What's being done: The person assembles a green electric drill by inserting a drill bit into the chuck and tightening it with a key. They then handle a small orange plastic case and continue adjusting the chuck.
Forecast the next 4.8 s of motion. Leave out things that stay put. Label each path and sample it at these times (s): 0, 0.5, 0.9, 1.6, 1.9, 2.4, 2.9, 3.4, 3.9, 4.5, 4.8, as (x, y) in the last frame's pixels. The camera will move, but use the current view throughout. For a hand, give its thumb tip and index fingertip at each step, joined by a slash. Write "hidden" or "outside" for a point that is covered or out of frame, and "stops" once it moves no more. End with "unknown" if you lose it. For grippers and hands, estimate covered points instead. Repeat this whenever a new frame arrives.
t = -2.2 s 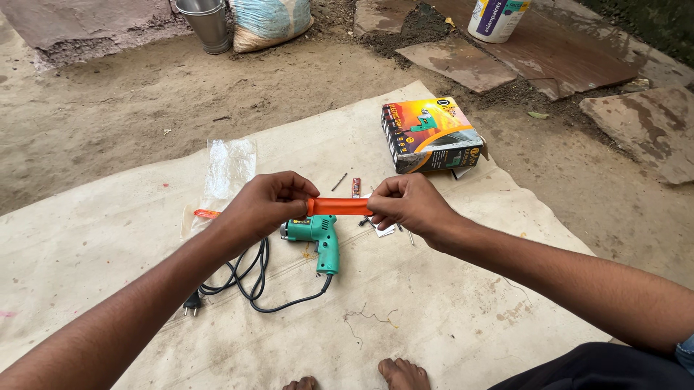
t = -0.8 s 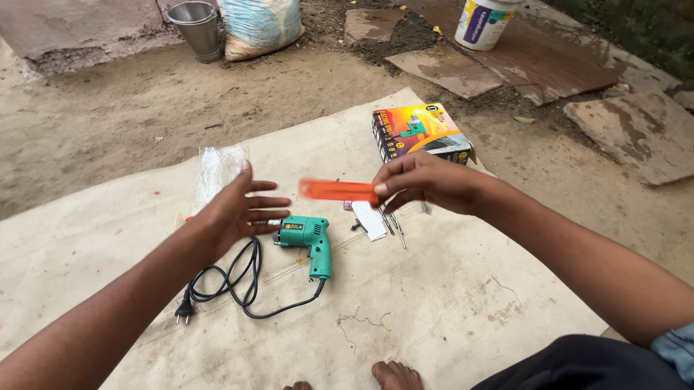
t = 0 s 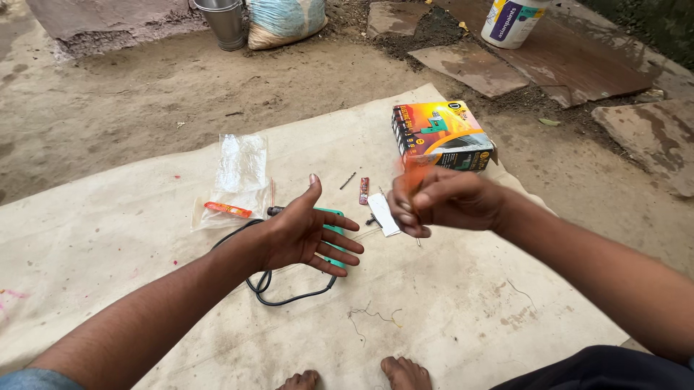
small orange plastic case: (414, 179) (348, 224) (389, 209) (406, 152) (416, 146) (420, 157) (412, 178) stops
left hand: (315, 174)/(357, 231) (307, 168)/(355, 225) (296, 168)/(341, 209) (302, 179)/(335, 215) (305, 168)/(334, 201) (302, 140)/(317, 168) (307, 135)/(309, 157) (315, 160)/(295, 161) (295, 180)/(272, 181) (289, 174)/(274, 174) (320, 161)/(309, 152)
right hand: (418, 200)/(413, 209) (380, 210)/(382, 217) (418, 192)/(418, 199) (440, 161)/(437, 166) (444, 159)/(443, 166) (439, 166)/(438, 169) (422, 170)/(429, 169) (387, 130)/(386, 131) (381, 139)/(386, 138) (375, 150)/(382, 138) (373, 132)/(368, 127)

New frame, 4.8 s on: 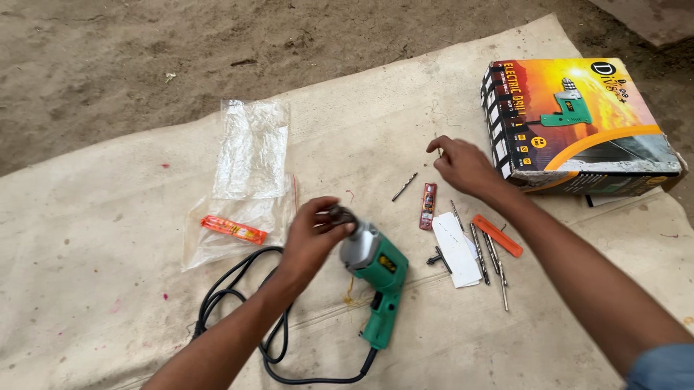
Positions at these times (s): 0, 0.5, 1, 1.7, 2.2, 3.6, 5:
green electric drill: (380, 265) (400, 273) (408, 273) (406, 272) (404, 273) (402, 272) (403, 266)
thin metal drill bit: (439, 152) (412, 189) (438, 193) hidden hidden (400, 190) (400, 187)
black chuck key: (438, 258) (438, 258) (438, 258) (438, 258) (438, 258) (434, 218) (425, 214)
left hand: (350, 228)/(335, 201) (417, 245)/(411, 214) (446, 258)/(443, 224) (432, 238)/(435, 227) (437, 232)/(430, 225) (416, 225)/(407, 220) (412, 221)/(403, 217)
right hand: (441, 160)/(434, 147) (445, 195)/(430, 194) (448, 214)/(439, 210) (446, 225)/(441, 216) (439, 224)/(433, 210) (446, 243)/(442, 234) (440, 220)/(434, 236)

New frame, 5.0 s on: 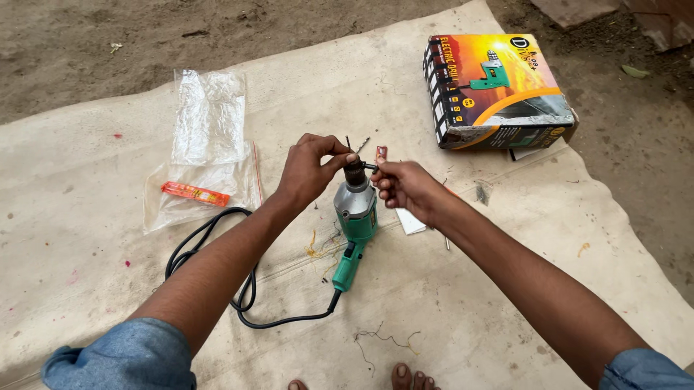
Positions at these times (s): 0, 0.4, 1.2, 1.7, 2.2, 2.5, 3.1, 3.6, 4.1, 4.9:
thin metal drill bit: (349, 145) (350, 142) (366, 146) (368, 142) (367, 143) (364, 142) (362, 143) (369, 146) stops
black chuck key: (372, 167) (372, 167) (380, 171) (383, 172) (384, 173) (388, 174) (385, 175) (390, 177) stops
left hand: (355, 159)/(348, 157) (356, 159)/(348, 159) (368, 165)/(361, 163) (368, 160)/(361, 162) (368, 161)/(361, 162) (366, 161)/(360, 163) (365, 161)/(359, 162) (371, 164)/(364, 165) stops
right hand: (380, 158)/(377, 176) (386, 177)/(386, 160) (384, 184)/(386, 168) (386, 185)/(387, 167) (384, 168)/(380, 162) (409, 178)/(402, 143) (404, 168)/(400, 181) (385, 186)/(378, 194) (392, 192)/(398, 175) (393, 179)/(387, 175)

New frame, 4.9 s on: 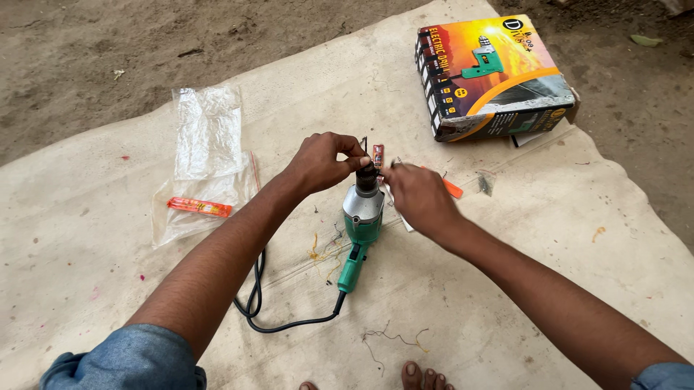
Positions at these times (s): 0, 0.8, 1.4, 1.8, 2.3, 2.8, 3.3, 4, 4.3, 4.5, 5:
right hand: (388, 175)/(382, 171) (380, 173)/(379, 185) (392, 168)/(386, 192) (394, 161)/(382, 192) (385, 181)/(397, 182) (398, 178)/(399, 156) (384, 168)/(376, 187) (375, 181)/(379, 197) (373, 187)/(382, 202) (364, 185)/(375, 195) (383, 181)/(393, 184)

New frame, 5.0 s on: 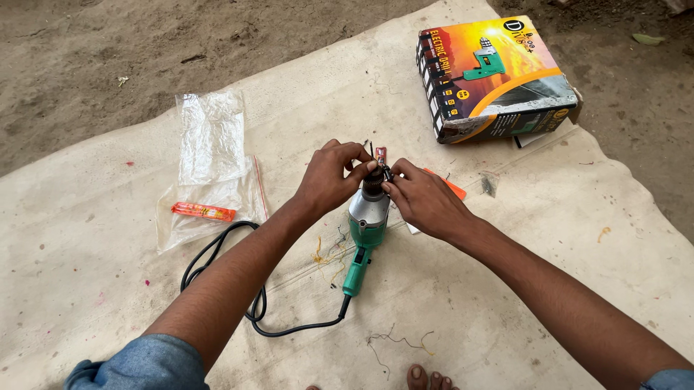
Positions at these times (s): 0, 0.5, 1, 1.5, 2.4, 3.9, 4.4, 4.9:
thin metal drill bit: (371, 151) (363, 150) (363, 149) (365, 147) (360, 148) (363, 148) (350, 145) (338, 144)
black chuck key: (387, 172) (386, 176) (384, 176) (385, 177) (382, 176) (382, 175) (375, 170) (359, 166)
left hand: (374, 166)/(367, 168) (368, 164)/(362, 167) (364, 164)/(359, 165) (369, 164)/(362, 166) (362, 164)/(357, 165) (365, 174)/(365, 163) (352, 171)/(351, 161) (344, 170)/(342, 162)
right hand: (385, 186)/(395, 188) (388, 184)/(397, 192) (385, 187)/(395, 189) (398, 170)/(393, 193) (390, 191)/(395, 165) (391, 183)/(395, 162) (386, 161)/(389, 177) (363, 165)/(370, 166)

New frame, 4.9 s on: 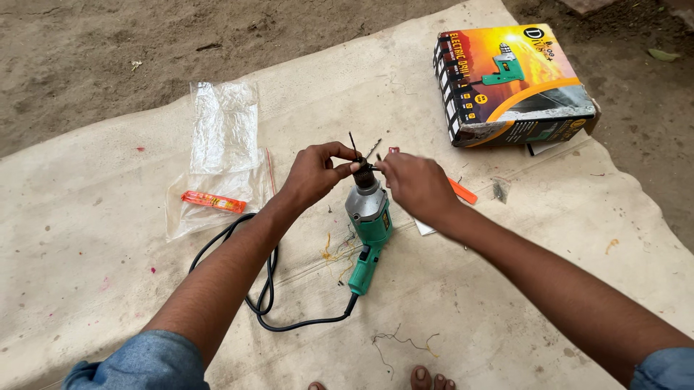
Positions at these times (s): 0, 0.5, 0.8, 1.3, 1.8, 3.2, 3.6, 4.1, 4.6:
green electric drill: (370, 222) (376, 223) (375, 225) (378, 228) (377, 225) (380, 229) stops
thin metal drill bit: (354, 143) (362, 144) (363, 148) (371, 149) (366, 142) (377, 146) (400, 154) (394, 156) (391, 154)
black chuck key: (375, 166) (385, 168) (383, 170) (394, 168) (421, 165) (408, 181) (414, 188) (410, 185) (411, 180)
left hand: (359, 169)/(357, 161) (377, 187)/(364, 160) (370, 183)/(363, 164) (383, 187)/(368, 163) (380, 180)/(366, 159) (394, 188)/(375, 162) (403, 191)/(396, 169) (400, 191)/(394, 172) (389, 176)/(392, 171)
right hand: (379, 165)/(386, 166) (387, 162)/(395, 175) (386, 161)/(393, 179) (388, 164)/(396, 170) (421, 159)/(421, 176) (408, 183)/(406, 189) (417, 188)/(414, 194) (411, 188)/(414, 187) (405, 182)/(407, 189)

